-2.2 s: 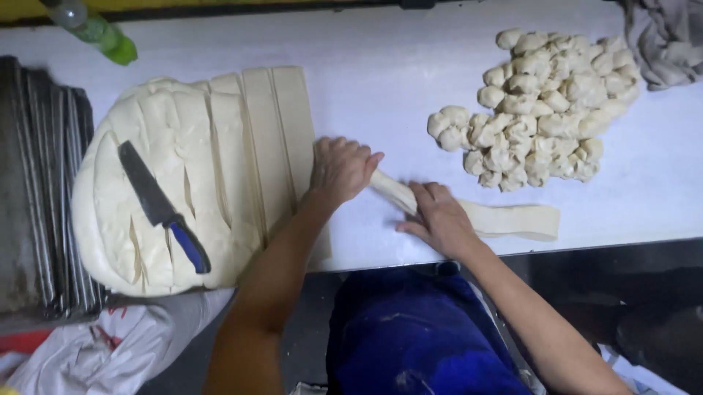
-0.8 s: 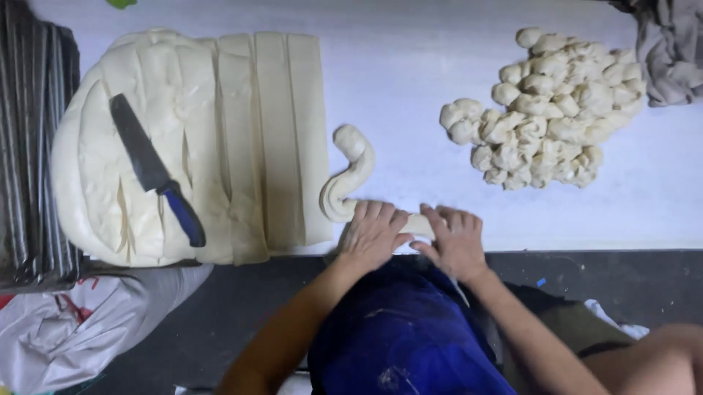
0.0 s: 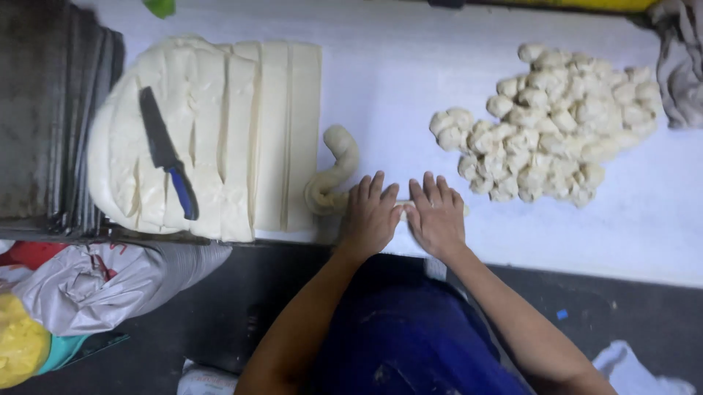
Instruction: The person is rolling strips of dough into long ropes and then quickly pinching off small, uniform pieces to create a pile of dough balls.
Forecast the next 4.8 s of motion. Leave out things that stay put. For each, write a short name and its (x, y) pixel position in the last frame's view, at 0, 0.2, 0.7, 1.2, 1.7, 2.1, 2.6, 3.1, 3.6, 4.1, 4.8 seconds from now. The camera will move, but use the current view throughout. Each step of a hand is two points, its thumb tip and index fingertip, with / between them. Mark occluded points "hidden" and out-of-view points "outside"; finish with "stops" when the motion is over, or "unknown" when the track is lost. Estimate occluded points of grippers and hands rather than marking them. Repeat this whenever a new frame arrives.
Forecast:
long dough strip: (354, 202) (355, 215) (339, 212) (334, 206) (323, 198) (327, 200) (317, 202) (320, 205) (320, 195) (315, 188) (321, 189)
left hand: (402, 209)/(396, 183) (414, 238)/(401, 207) (418, 235)/(418, 212) (435, 195)/(432, 198) (406, 218)/(406, 197) (419, 200)/(418, 199) (391, 218)/(386, 198) (397, 228)/(391, 189) (398, 190)/(392, 195) (360, 215)/(355, 196) (337, 187)/(324, 170)
right hand: (405, 207)/(411, 182) (435, 233)/(445, 208) (434, 207)/(431, 214) (433, 232)/(430, 241) (414, 194)/(412, 197) (423, 220)/(416, 227) (395, 193)/(393, 200) (416, 185)/(428, 171) (400, 215)/(397, 217) (364, 188)/(364, 196) (337, 223)/(344, 187)

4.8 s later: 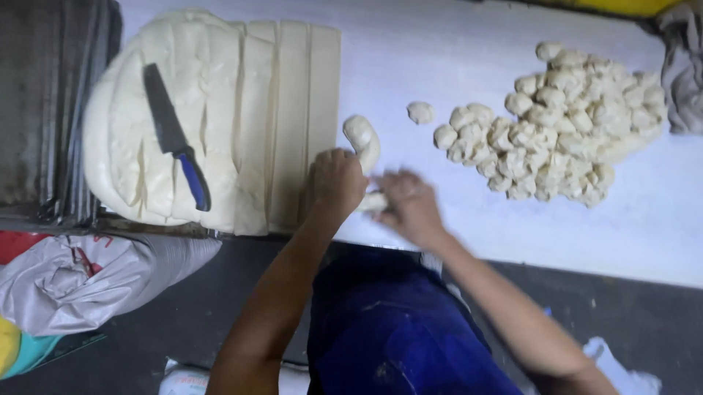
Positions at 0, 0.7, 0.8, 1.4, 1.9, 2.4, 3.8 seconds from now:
long dough strip: (349, 181) (395, 204) (393, 204) (383, 195) (389, 194) (379, 189) (371, 179)
left hand: (364, 179)/(350, 162) (450, 217)/(450, 200) (451, 217)/(449, 201) (459, 185)/(450, 182) (444, 217)/(443, 194) (434, 195)/(429, 184) (427, 184)/(423, 184)
right hand: (368, 216)/(375, 179) (467, 220)/(473, 203) (470, 209)/(469, 198) (454, 246)/(438, 249) (450, 187)/(442, 197) (468, 182)/(476, 161) (437, 199)/(429, 205)

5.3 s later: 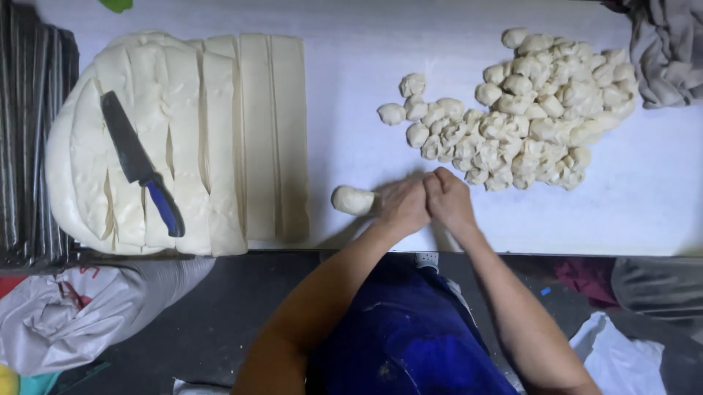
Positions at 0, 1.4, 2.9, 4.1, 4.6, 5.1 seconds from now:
long dough strip: (373, 202) (366, 179) (357, 161) (386, 186) (356, 194) (352, 197)
small dough ball: hidden hidden (398, 251) (383, 135) stops
small dough ball: hidden hidden hidden (410, 183) (397, 160) (397, 160)
left hand: (428, 197)/(422, 186) (385, 191)/(375, 172) (382, 156)/(375, 163) (394, 192)/(394, 187) (377, 225)/(366, 181) (352, 209)/(354, 183)
right hand: (430, 171)/(427, 179) (423, 143)/(422, 139) (394, 217)/(386, 224) (404, 173)/(399, 179) (384, 196)/(386, 182) (368, 175)/(361, 191)

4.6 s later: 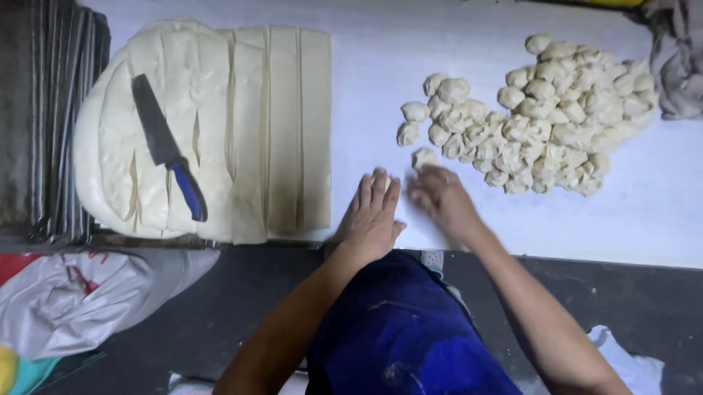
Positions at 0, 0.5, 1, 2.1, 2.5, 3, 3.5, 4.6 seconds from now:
long dough strip: (249, 143) (249, 143) (249, 143) (249, 143) (249, 143) (235, 122) (266, 121) (406, 164)
left hand: (400, 218)/(393, 174) (375, 201)/(380, 176) (391, 181)/(394, 166) (469, 103)/(455, 90) (353, 157)/(352, 181) (183, 107)/(200, 120) (280, 64)/(270, 55) (303, 143)/(319, 131)
right hand: (410, 191)/(412, 178) (394, 169)/(385, 185) (401, 153)/(399, 163) (522, 119)/(542, 86) (390, 195)/(391, 190) (242, 44)/(229, 20) (263, 96)/(280, 60) (450, 265)/(425, 232)

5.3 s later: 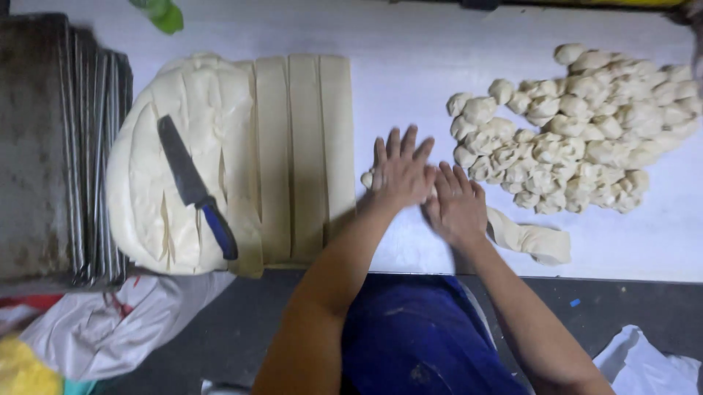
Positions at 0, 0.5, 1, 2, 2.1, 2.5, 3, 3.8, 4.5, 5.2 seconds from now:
long dough strip: (467, 211) (468, 222) (473, 215) (399, 233) (395, 231) (410, 234) (402, 224) (387, 227) (392, 241) (385, 237)
left hand: (435, 165)/(430, 140) (426, 199)/(411, 200) (519, 256)/(518, 212) (456, 257)/(456, 235) (461, 269)/(468, 225) (476, 265)/(472, 246) (478, 206)/(470, 180) (453, 247)/(441, 232) (493, 258)/(488, 234) (505, 244)/(503, 236)
right hand: (431, 197)/(435, 172) (415, 221)/(425, 199) (527, 257)/(549, 223) (466, 265)/(478, 228) (469, 276)/(483, 233) (503, 271)/(505, 242) (475, 205)/(473, 191) (458, 216)/(458, 194) (511, 253)/(514, 233) (505, 215)/(499, 217)

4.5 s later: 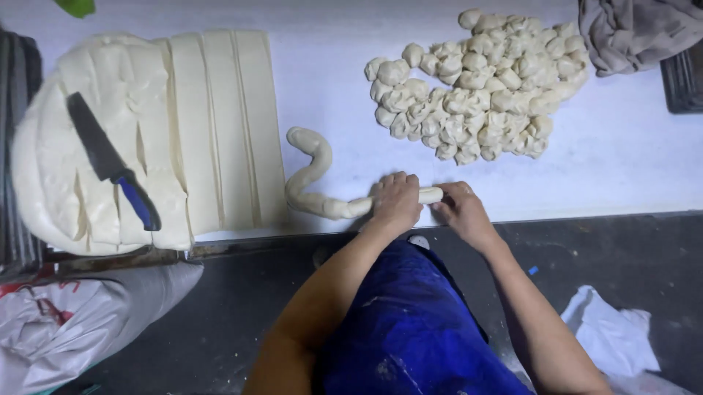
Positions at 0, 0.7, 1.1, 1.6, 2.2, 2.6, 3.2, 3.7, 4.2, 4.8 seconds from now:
long dough strip: (330, 206) (322, 203) (314, 200) (309, 203) (297, 196) (303, 193) (299, 196) (307, 181) (359, 180) (342, 182)
left hand: (420, 207)/(414, 185) (427, 190)/(426, 185) (420, 198)/(408, 163) (413, 182)/(407, 165) (381, 190)/(376, 174) (390, 171)/(389, 168) (374, 188)/(369, 176) (332, 177)/(309, 157) (369, 176)/(346, 141) (418, 191)/(417, 163)
right hand: (436, 201)/(438, 183) (427, 166)/(424, 171) (472, 152)/(486, 133) (405, 150)/(406, 160) (392, 156)/(393, 161) (396, 182)/(395, 190) (369, 165)/(372, 175) (363, 187)/(368, 157) (418, 197)/(420, 159) (419, 156)/(415, 166)

